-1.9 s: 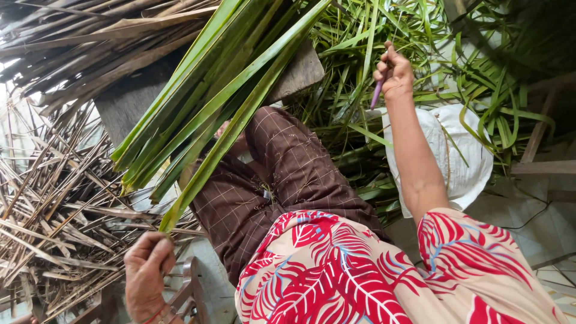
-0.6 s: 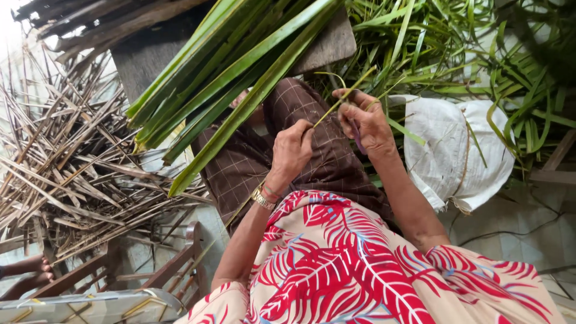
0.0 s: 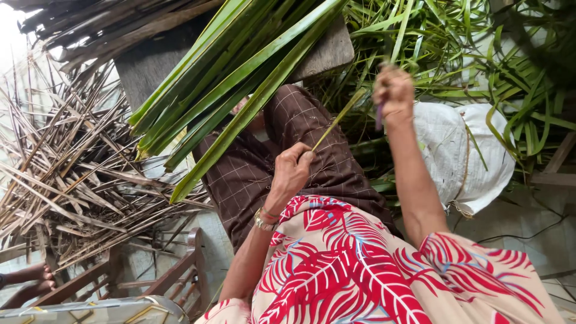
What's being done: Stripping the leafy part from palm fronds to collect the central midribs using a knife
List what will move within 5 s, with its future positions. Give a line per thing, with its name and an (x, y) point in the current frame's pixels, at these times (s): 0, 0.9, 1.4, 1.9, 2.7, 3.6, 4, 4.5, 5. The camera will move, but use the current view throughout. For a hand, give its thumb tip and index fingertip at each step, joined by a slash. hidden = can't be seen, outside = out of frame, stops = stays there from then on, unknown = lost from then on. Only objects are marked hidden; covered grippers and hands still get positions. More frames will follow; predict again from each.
purple-handled knife: (382, 95) (388, 105) (348, 136) (382, 115) (384, 142) (392, 126) (388, 137) (372, 150) (337, 152)
thin palm midrib: (301, 162) (293, 164) (286, 175) (252, 188) (133, 230) hidden hidden hidden hidden
long green palm leaflet: (258, 99) (258, 99) (258, 99) (258, 99) (258, 99) (258, 99) (273, 85) (305, 75) (355, 55)
left hand: (309, 153)/(315, 155) (311, 149)/(314, 149) (314, 148)/(315, 150) (269, 169)/(269, 170) (126, 223)/(130, 219) (165, 196)/(161, 192) (210, 174)/(198, 163) (237, 177)/(235, 175) (294, 138)/(291, 138)
right hand: (381, 71)/(381, 71) (382, 88)/(381, 77) (343, 117)/(341, 111) (380, 85)/(377, 84) (378, 127)/(376, 126) (383, 117)/(384, 117) (379, 124)/(381, 124) (360, 138)/(360, 129) (334, 157)/(333, 141)

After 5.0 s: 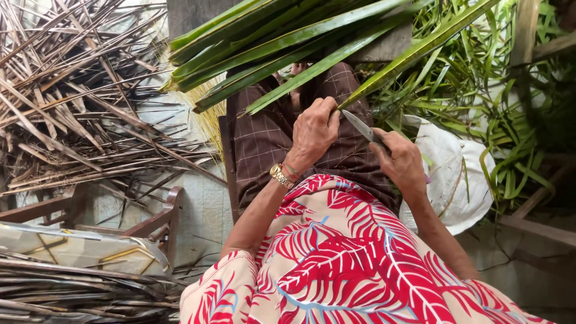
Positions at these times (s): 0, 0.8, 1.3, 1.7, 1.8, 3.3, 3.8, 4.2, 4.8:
purple-handled knife: (373, 138) (375, 140) (375, 137) (369, 134) (367, 134) (344, 125) (347, 125) (347, 122) (332, 105)
long green palm leaflet: (423, 48) (421, 58) (371, 65) (334, 69) (334, 69) (364, 50) (362, 52) (367, 50) (353, 36)
left hand: (338, 112)/(334, 112) (345, 118)/(340, 119) (276, 123)/(274, 122) (289, 116)/(284, 92) (292, 117)/(288, 92) (310, 108)/(307, 103) (309, 108)/(306, 102) (307, 109)/(307, 101) (305, 106)/(305, 96)
right hand: (369, 142)/(372, 127) (372, 145)/(374, 132) (371, 141)/(373, 131) (368, 136)/(368, 127) (365, 136)/(367, 127) (341, 129)/(342, 116) (344, 129)/(345, 116) (343, 128)/(346, 115) (331, 109)/(333, 99)

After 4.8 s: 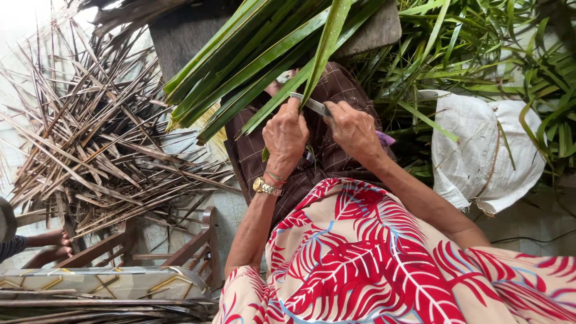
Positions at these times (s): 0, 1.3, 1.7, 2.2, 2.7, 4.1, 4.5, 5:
purple-handled knife: (325, 111) hidden (389, 92) (397, 89) (395, 94) (381, 118) (377, 121) (398, 112)
long green palm leaflet: (328, 40) (321, 17) (389, 37) (390, 40) (386, 49) (432, 69) (422, 76) (419, 80)
left hand: (299, 118)/(296, 108) (288, 99)/(292, 90) (364, 107)/(359, 99) (369, 99)/(367, 100) (370, 98)/(372, 97) (362, 123)/(366, 122) (368, 120)/(371, 116) (351, 142)/(352, 143)
right hand: (324, 115)/(326, 104) (497, 87)/(499, 92) (384, 75)/(370, 94) (371, 88)/(376, 93) (377, 97)/(378, 95) (379, 125)/(379, 112) (378, 123)/(379, 114) (395, 103)/(397, 96)

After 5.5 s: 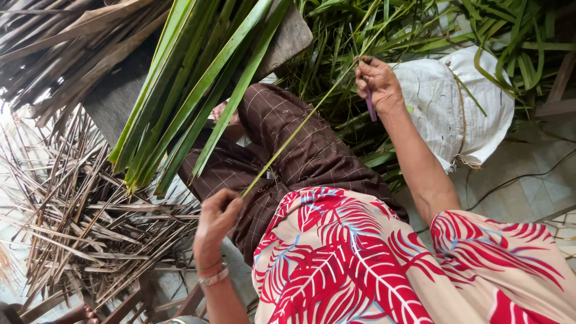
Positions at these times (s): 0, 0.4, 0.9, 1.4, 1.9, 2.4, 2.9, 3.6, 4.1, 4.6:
purple-handled knife: (365, 81) (399, 56) (319, 102) (304, 125) (300, 119) (308, 103) (318, 96) (344, 61) (370, 35) (330, 69)
long green palm leaflet: (324, 99) (226, 158) (285, 78) (328, 55) (315, 55) (307, 57) (307, 75) (302, 105) (290, 101) (122, 161)
left hand: (241, 201)/(243, 204) (180, 237)/(182, 239) (267, 133)/(267, 132) (300, 122)/(298, 122) (296, 121)/(297, 122) (297, 125)/(297, 126) (289, 147)/(289, 149) (250, 210)/(246, 215) (206, 231)/(205, 232) (201, 143)/(194, 141)
right hand: (358, 63)/(359, 60) (402, 22)/(402, 24) (320, 105)/(317, 91) (306, 129)/(301, 114) (301, 123)/(297, 111) (304, 104)/(299, 94) (311, 80)/(304, 71) (340, 41)/(334, 33) outside/(370, 0) (326, 63)/(322, 55)

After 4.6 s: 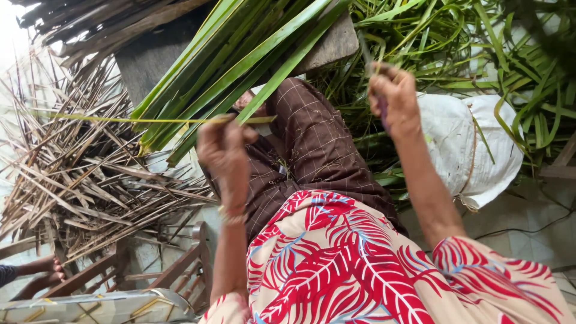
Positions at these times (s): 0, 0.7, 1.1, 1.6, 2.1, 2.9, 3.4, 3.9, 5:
purple-handled knife: (375, 83) (348, 130) (337, 122) (372, 104) (337, 127) (390, 96) (352, 131) (385, 91) (325, 125)
long green palm leaflet: (162, 121) (273, 175) (301, 150) (288, 168) (310, 145) (304, 154) (309, 151) (270, 173) (153, 196)
left hand: (239, 122)/(234, 118) (338, 155)/(336, 139) (319, 132)/(323, 130) (315, 146)/(317, 148) (325, 127)/(329, 125) (316, 143)/(324, 146) (325, 138)/(332, 141) (285, 153)/(291, 151) (149, 206)/(149, 202)
right hand: (373, 76)/(370, 68) (341, 106)/(337, 98) (334, 124)/(331, 112) (369, 84)/(370, 81) (335, 128)/(332, 115) (384, 87)/(381, 82) (344, 114)/(339, 106) (379, 82)/(379, 82) (321, 126)/(326, 121)

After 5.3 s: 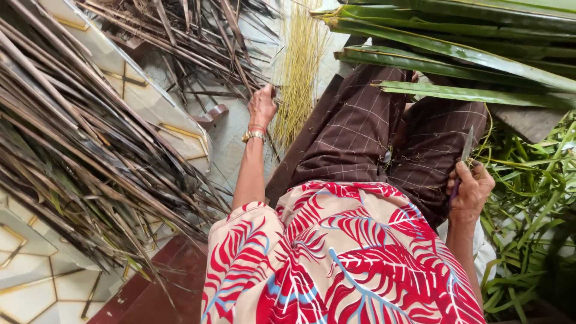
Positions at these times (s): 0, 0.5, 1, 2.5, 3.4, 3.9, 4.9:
purple-handled knife: (463, 164) (494, 182) (497, 202) (437, 175) (447, 172) outside (506, 184)
long green palm leaflet: (472, 95) (472, 95) (507, 97) (518, 150) (487, 145) (523, 176) (506, 169)
left hand: (264, 97)/(271, 90) (367, 75)/(375, 65) (403, 101)/(413, 92) (428, 142)/(428, 140) (441, 159)/(438, 155) (438, 140)/(439, 137) (514, 172)/(518, 171)
right hand: (460, 162)/(463, 166) (495, 175)/(501, 181) (494, 201)/(496, 196) (435, 179)/(436, 172) (447, 174)/(445, 168) outside (500, 165)/(493, 167)

